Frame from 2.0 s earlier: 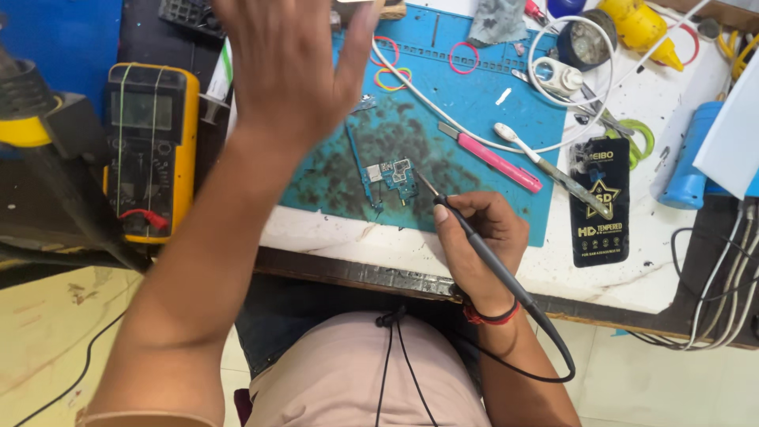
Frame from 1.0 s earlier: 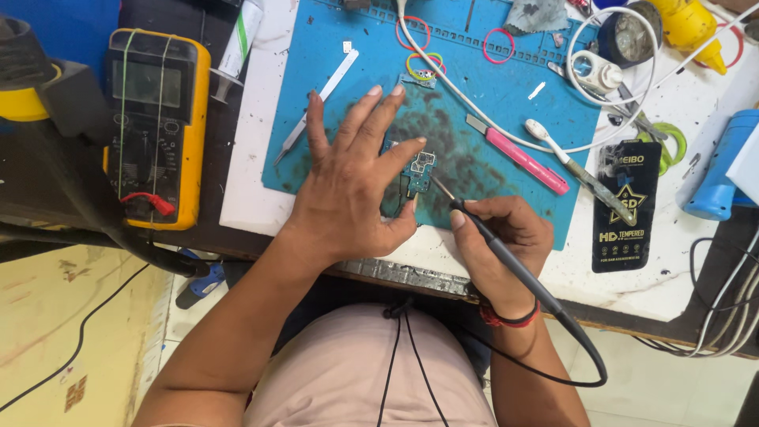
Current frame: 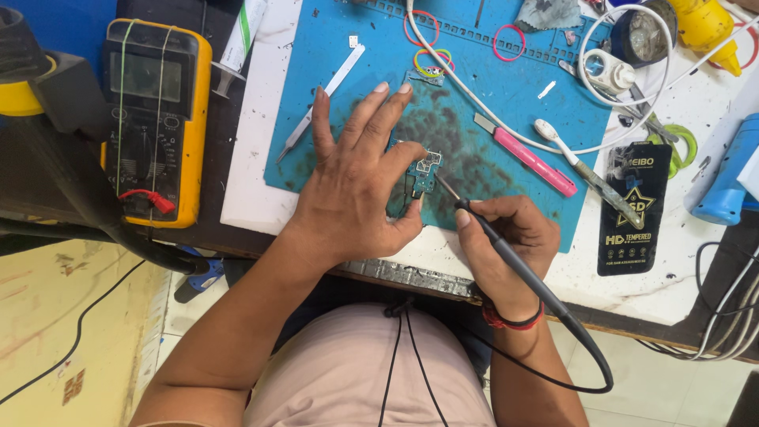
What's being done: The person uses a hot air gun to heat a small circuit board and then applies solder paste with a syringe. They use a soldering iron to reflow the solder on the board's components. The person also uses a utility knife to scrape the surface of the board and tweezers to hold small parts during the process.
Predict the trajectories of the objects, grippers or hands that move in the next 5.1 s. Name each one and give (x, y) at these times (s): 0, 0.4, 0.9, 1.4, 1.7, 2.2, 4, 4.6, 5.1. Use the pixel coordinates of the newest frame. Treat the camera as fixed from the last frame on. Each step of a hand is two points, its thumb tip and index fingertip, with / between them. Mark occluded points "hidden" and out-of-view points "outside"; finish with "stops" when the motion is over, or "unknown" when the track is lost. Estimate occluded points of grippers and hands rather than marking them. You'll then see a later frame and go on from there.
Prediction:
small blue circuit board: (423, 170) (424, 170) (424, 170) (424, 169) (425, 169) (423, 167) (428, 155) (415, 157) (420, 156)
left hand: (418, 204)/(417, 158) (418, 204)/(417, 159) (417, 204)/(417, 160) (417, 204)/(416, 158) (417, 205)/(417, 158) (410, 206)/(411, 155) (409, 31)/outside (408, 200)/(401, 140) (421, 199)/(407, 137)

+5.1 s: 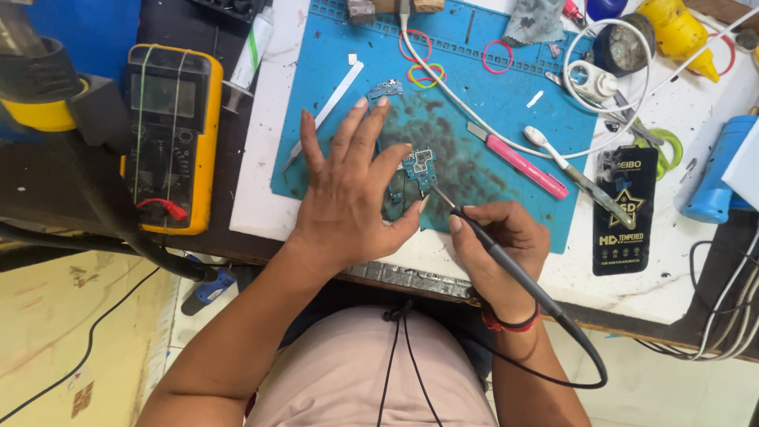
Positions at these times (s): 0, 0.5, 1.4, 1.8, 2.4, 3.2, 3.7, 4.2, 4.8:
left hand: (418, 207)/(403, 148) (418, 205)/(404, 150) (415, 208)/(403, 152) (414, 207)/(402, 151) (414, 208)/(404, 149) (419, 192)/(404, 132) (420, 41)/outside (416, 212)/(406, 157) (416, 211)/(406, 158)

